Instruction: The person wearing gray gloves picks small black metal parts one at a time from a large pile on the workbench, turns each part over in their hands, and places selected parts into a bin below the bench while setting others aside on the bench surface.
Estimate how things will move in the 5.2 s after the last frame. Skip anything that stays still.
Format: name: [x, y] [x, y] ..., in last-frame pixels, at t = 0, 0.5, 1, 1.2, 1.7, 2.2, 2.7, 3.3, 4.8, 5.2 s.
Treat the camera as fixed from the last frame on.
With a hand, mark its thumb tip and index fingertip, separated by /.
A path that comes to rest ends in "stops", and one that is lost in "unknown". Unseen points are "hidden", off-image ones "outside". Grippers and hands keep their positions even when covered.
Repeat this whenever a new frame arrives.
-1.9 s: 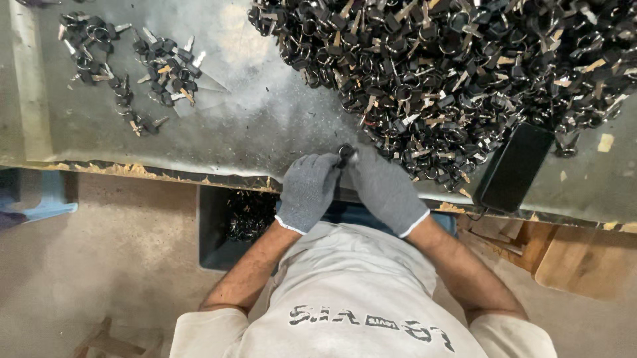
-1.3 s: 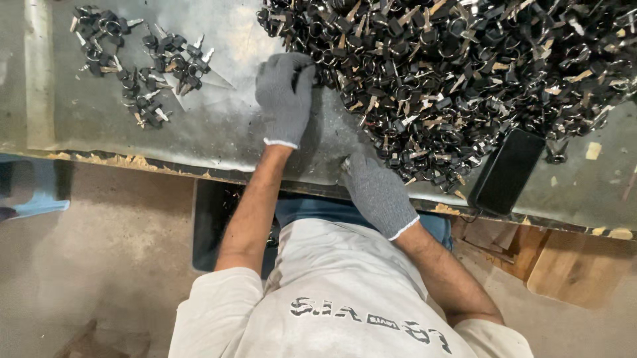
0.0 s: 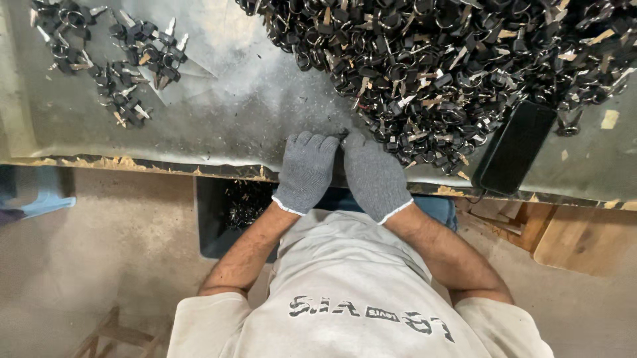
black-headed keys on a ring: [341, 136] [341, 130] [343, 141] [340, 140] [341, 133] [342, 130] [168, 81] stops
black-headed keys on a ring: [304, 59] [304, 59] [304, 59] [304, 59] [304, 59] [304, 59] [294, 74] [339, 127] [336, 128] [337, 133]
small metal trimming blade: hidden [344, 145] [349, 146] [351, 146] [356, 150] [348, 147] [340, 143] [352, 142] [345, 133] [339, 149]
left hand: [331, 154]/[335, 141] [331, 154]/[331, 133] [335, 158]/[330, 157] [336, 160]/[324, 161] [334, 146]/[331, 133] [330, 148]/[329, 141] [308, 74]/[282, 55] [335, 141]/[326, 122] [327, 148]/[323, 120] [329, 155]/[323, 154]
right hand: [352, 146]/[359, 139] [341, 161]/[349, 144] [349, 156]/[360, 149] [348, 159]/[356, 130] [352, 163]/[362, 138] [348, 150]/[358, 131] [344, 153]/[353, 133] [352, 159]/[364, 146] [339, 150]/[350, 137] [351, 158]/[358, 146]

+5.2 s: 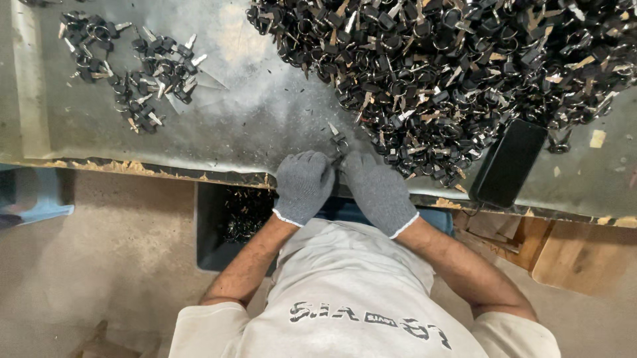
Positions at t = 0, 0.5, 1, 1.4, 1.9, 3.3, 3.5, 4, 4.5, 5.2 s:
small metal trimming blade: [341, 161] [333, 181] [343, 153] hidden hidden hidden [353, 139] [352, 146] [351, 154] hidden
left hand: [331, 166]/[325, 165] [329, 148]/[345, 126] [328, 158]/[328, 143] [326, 156]/[330, 138] [329, 151]/[333, 141] [327, 161]/[336, 143] [330, 160]/[320, 129] [332, 167]/[324, 166] [334, 165]/[324, 166] [325, 161]/[320, 158]
right hand: [352, 171]/[359, 159] [332, 190]/[341, 165] [340, 168]/[350, 147] [349, 160]/[356, 151] [349, 156]/[352, 145] [344, 162]/[348, 149] [348, 151]/[360, 141] [350, 169]/[359, 165] [344, 171]/[351, 155] [349, 163]/[357, 151]

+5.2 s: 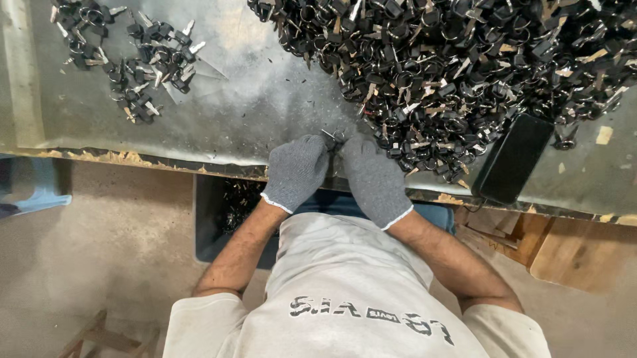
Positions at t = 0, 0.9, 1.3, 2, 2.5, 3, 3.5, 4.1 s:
black-headed keys on a ring: [335, 140] [187, 80] stops
black-headed keys on a ring: hidden [303, 52] [344, 146] [338, 141] [342, 138] stops
left hand: [326, 154]/[321, 151] [309, 52]/[294, 37] [343, 154]/[343, 141] [332, 149]/[335, 137] [331, 148]/[330, 141] [329, 154]/[331, 144] stops
right hand: [350, 157]/[358, 144] [343, 161]/[355, 148] [353, 164]/[364, 152] [349, 156]/[353, 147] [348, 166]/[352, 156] [347, 153]/[360, 148] [353, 153]/[361, 152] [345, 157]/[358, 153]

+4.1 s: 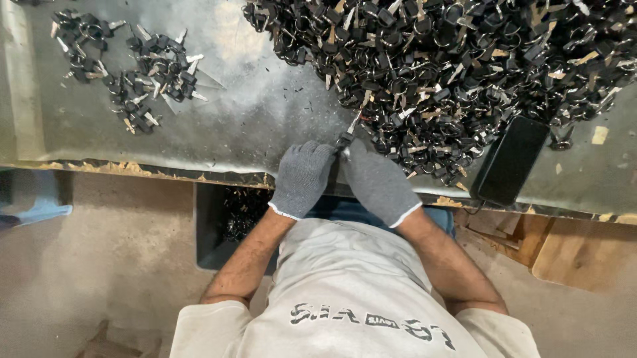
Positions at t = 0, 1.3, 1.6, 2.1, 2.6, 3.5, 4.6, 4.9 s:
left hand: [329, 159]/[330, 151] [330, 167]/[324, 165] [336, 166]/[326, 165] [336, 150]/[341, 131] [328, 154]/[329, 148] [325, 156]/[324, 127] [331, 165]/[325, 164] [330, 160]/[324, 160]
right hand: [344, 162]/[357, 158] [336, 180]/[343, 166] [342, 168]/[350, 145] [353, 166]/[364, 162] [345, 157]/[353, 153] [344, 165]/[350, 150] [344, 165]/[353, 152] [348, 160]/[356, 156]

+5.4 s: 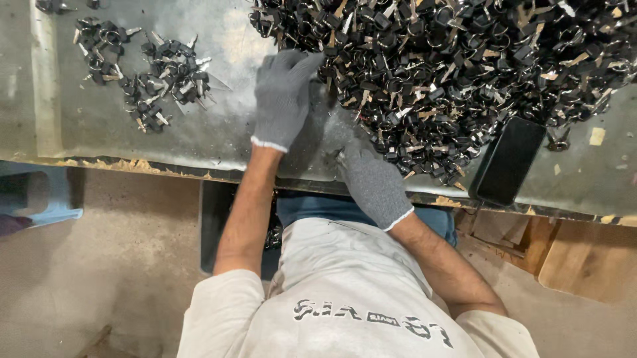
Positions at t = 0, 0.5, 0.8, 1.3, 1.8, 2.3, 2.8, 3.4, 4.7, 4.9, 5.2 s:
black-headed keys on a ring: [320, 72] [324, 117] [327, 142] [341, 140] [344, 144] [340, 145] [342, 147] [342, 137] [330, 151] [341, 146] [331, 144]
small metal trimming blade: [340, 156] [345, 159] [349, 162] [355, 162] [355, 163] [347, 151] [347, 161] [340, 157] [332, 177] [353, 154] [342, 152]
left hand: [306, 70]/[316, 59] [348, 150]/[350, 138] [320, 145]/[305, 110] [330, 158]/[324, 133] [342, 153]/[325, 133] [331, 158]/[331, 148] [334, 158]/[332, 146] [327, 162]/[333, 142] [331, 161]/[328, 143] [332, 152]/[330, 142] [327, 157]/[326, 145]
right hand: [343, 168]/[355, 141] [354, 174]/[360, 157] [345, 174]/[356, 147] [352, 174]/[362, 151] [351, 176]/[361, 148] [345, 165]/[349, 142] [352, 171]/[357, 142] [339, 173]/[347, 155] [336, 191]/[340, 170] [351, 170]/[366, 148] [341, 171]/[346, 140]

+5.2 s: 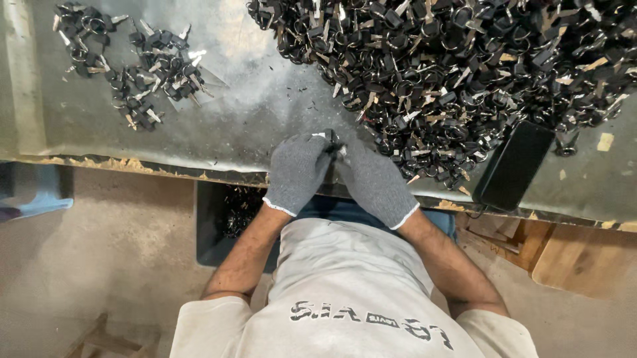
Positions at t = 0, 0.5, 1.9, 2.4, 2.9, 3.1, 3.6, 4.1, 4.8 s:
black-headed keys on a ring: [331, 142] [336, 141] [339, 136] [338, 142] [342, 146] [335, 145] [342, 156] [260, 105] [214, 81]
left hand: [327, 156]/[326, 144] [330, 157]/[328, 148] [327, 159]/[328, 147] [324, 165]/[332, 145] [329, 163]/[331, 152] [329, 165]/[326, 159] [331, 169]/[324, 170] [315, 118]/[310, 110] [322, 156]/[323, 137]
right hand: [341, 171]/[347, 138] [347, 165]/[356, 151] [341, 164]/[350, 136] [349, 169]/[353, 161] [343, 166]/[353, 138] [345, 170]/[357, 154] [342, 178]/[352, 165] [348, 167]/[360, 146] [344, 175]/[356, 144]

